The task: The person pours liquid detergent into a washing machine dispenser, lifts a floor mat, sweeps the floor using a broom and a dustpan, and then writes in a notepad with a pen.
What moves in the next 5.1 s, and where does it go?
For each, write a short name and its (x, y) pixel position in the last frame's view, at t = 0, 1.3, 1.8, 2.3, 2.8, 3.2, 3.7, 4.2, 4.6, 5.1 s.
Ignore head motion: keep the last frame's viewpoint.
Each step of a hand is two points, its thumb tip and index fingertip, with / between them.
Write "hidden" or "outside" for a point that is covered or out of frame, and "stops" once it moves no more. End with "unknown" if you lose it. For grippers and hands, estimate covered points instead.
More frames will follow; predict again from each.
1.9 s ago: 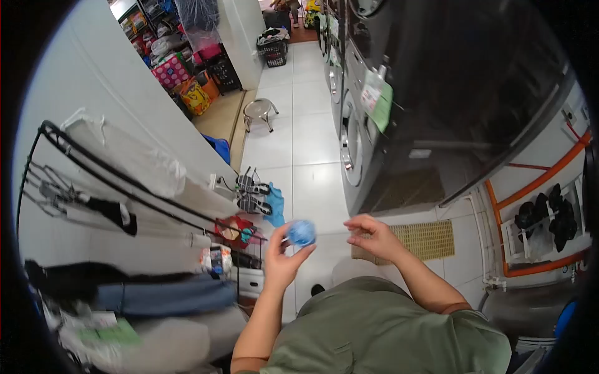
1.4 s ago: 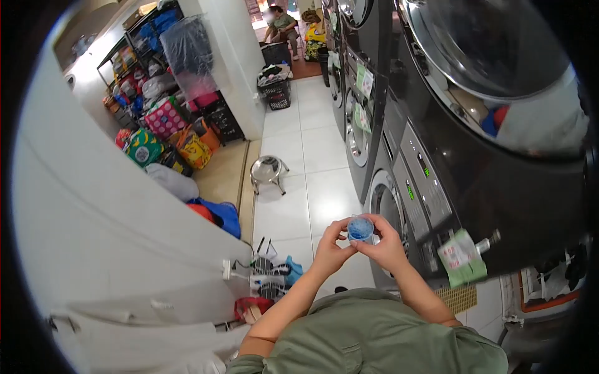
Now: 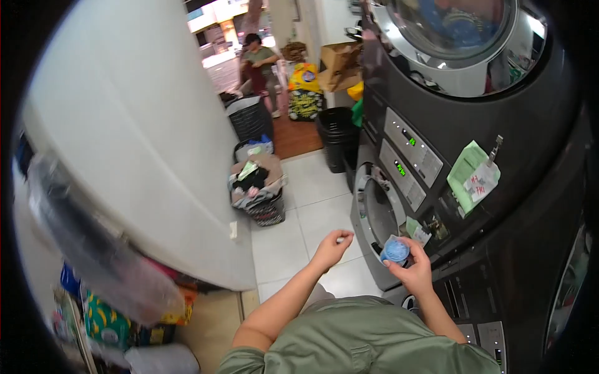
clear blue plastic measuring cup: (395, 252) (356, 122) (355, 123) (352, 113) (356, 117) (370, 141) (386, 167) (379, 175) (377, 176) (358, 350)
washing machine detergent drawer: (367, 150) (322, 107) (324, 111) (328, 116) (332, 121) (354, 124) (369, 129) stops
left hand: (350, 238)/(351, 235) (322, 130)/(329, 138) (322, 131)/(329, 139) (323, 132)/(328, 140) (323, 132)/(329, 140) (350, 124)/(357, 132) (365, 125)/(369, 133) (289, 186)/(288, 187) (300, 189)/(300, 190) (338, 239)/(337, 238)
right hand: (389, 263)/(399, 242) (344, 119)/(360, 120) (348, 124)/(359, 119) (348, 115)/(349, 111) (350, 117)/(352, 115) (358, 132)/(374, 136) (372, 161)/(389, 163) (367, 168)/(384, 170) (367, 173)/(383, 171) (351, 346)/(370, 352)

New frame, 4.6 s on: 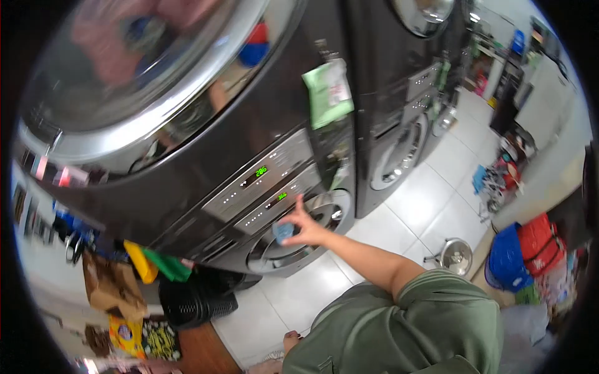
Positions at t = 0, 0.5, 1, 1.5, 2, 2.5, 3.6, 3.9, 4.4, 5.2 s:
clear blue plastic measuring cup: (284, 232) (450, 189) (476, 115) (510, 115) (496, 64) (501, 51) (501, 53) (501, 53) (501, 53) hidden
straw broom with yellow handle: hidden hidden hidden hidden hidden (504, 51) (507, 68) (507, 77) (501, 79) (449, 68)
left hand: (296, 331)/(296, 331) (348, 267)/(346, 270) (410, 170)/(408, 172) (451, 102)/(449, 104) (467, 92)/(466, 94) (461, 68)/(461, 69) (475, 54)/(474, 55) (477, 57)/(475, 58) (482, 64)/(481, 67) (463, 107)/(465, 111)
right hand: (286, 243)/(280, 223) (454, 193)/(452, 176) (480, 116)/(478, 105) (508, 109)/(513, 111) (495, 61)/(496, 60) (500, 49)/(503, 48) (511, 64)/(513, 67) (512, 76)/(513, 75) (511, 75)/(511, 76) (469, 56)/(468, 58)

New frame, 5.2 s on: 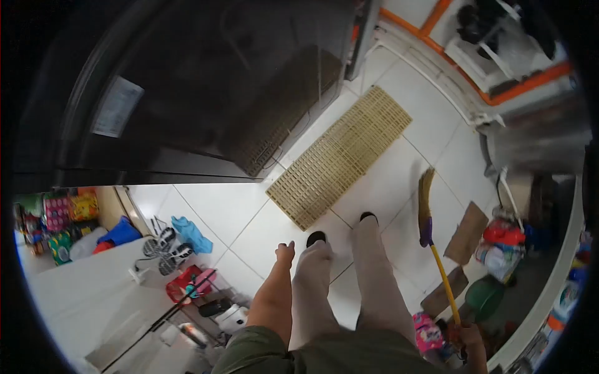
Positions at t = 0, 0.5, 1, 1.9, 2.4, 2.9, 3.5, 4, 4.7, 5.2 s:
beige plastic grid floor mat: (339, 157) (333, 155) (348, 155) (357, 292) (373, 332) hidden hidden (495, 360) (414, 175) (351, 191)
straw broom with yellow handle: (430, 238) (408, 218) (448, 204) (274, 251) (395, 149) (347, 276) (453, 197) (376, 137) (447, 167) (421, 167)
left hand: (290, 242)/(284, 246) (298, 204)/(290, 212) (337, 233)/(334, 223) (357, 354)/(346, 343) outside/(329, 370) unknown
right hand: (454, 334)/(453, 330) (467, 264)/(468, 262) (484, 284)/(482, 285) (308, 235)/(311, 236) (453, 154)/(455, 156) (403, 268)/(407, 269) (493, 240)/(488, 237) (424, 149)/(421, 146) (495, 209)/(494, 212) (486, 226)/(490, 231)

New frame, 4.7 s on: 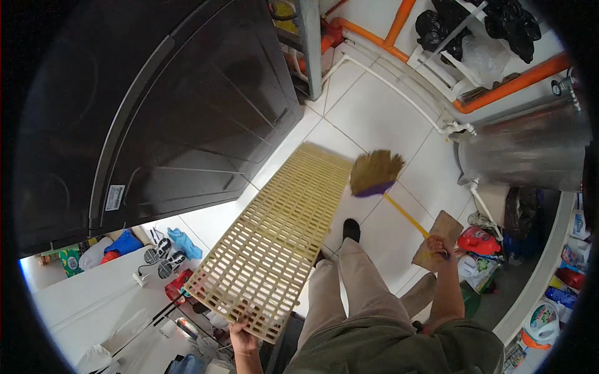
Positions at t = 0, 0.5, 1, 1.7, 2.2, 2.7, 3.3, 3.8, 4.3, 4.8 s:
beige plastic grid floor mat: (276, 234) (279, 223) (291, 196) (298, 174) (322, 169) stops
straw broom with yellow handle: (384, 194) (347, 199) (368, 211) (381, 212) (358, 203) (441, 153) (450, 145) (454, 224) outside outside
left hand: (247, 322)/(239, 304) (253, 298)/(250, 285) (251, 251)/(254, 250) (252, 227)/(254, 228) (290, 282)/(291, 282) (259, 271)/(260, 270) (294, 96)/(294, 102) (362, 98)/(364, 95) (409, 353)/(410, 354) outside
right hand: (436, 234)/(434, 237) (413, 254)/(415, 259) (434, 260)/(432, 264) (447, 256)/(443, 262) (407, 261)/(406, 263) (457, 225)/(450, 222) (444, 191)/(443, 192) (387, 311)/(386, 295) outside outside

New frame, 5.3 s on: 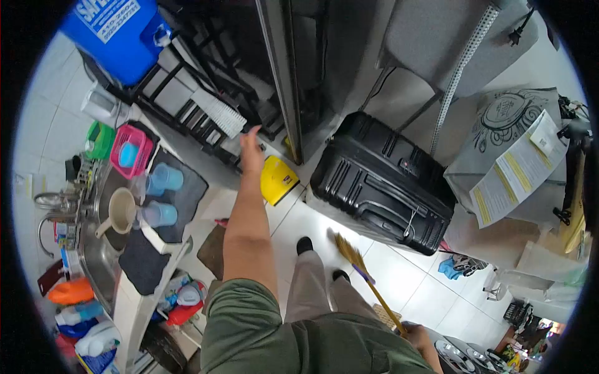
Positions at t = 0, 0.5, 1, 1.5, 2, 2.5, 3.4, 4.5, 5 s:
straw broom with yellow handle: (369, 280) (341, 273) (329, 287) (286, 333) outside outside outside outside outside
yellow long-handled dustpan: (277, 180) (268, 261) (257, 346) outside outside outside outside outside outside
left hand: (254, 146)/(255, 128) (313, 276)/(307, 264) (315, 349)/(304, 352) outside outside outside outside outside outside
right hand: (402, 334)/(403, 327) (391, 296)/(390, 294) (377, 291)/(376, 292) (301, 335)/(301, 337) outside outside (260, 369)/(258, 367) outside outside

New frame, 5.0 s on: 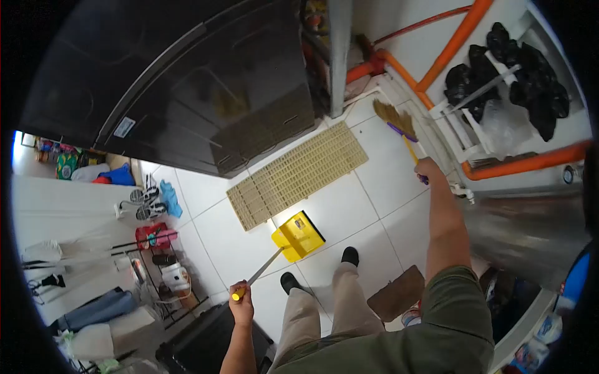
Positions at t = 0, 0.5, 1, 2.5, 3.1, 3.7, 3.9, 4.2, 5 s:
straw broom with yellow handle: (404, 137) (404, 208) (314, 289) (268, 294) (313, 314) outside outside outside outside
yellow long-handled dustpan: (298, 237) (283, 247) (250, 279) (230, 285) (240, 293) outside outside (513, 362) outside
left hand: (247, 287)/(244, 286) (239, 289)/(237, 287) (228, 293)/(224, 291) (197, 289)/(196, 287) (213, 296)/(214, 293) (312, 358)/(313, 357) (387, 362)/(384, 365) (455, 323)/(453, 327) (526, 328)/(523, 326)
right hand: (418, 171)/(419, 176) (426, 243)/(427, 241) (352, 344)/(357, 338) (281, 337)/(285, 334) (303, 337)/(304, 339) outside outside outside outside

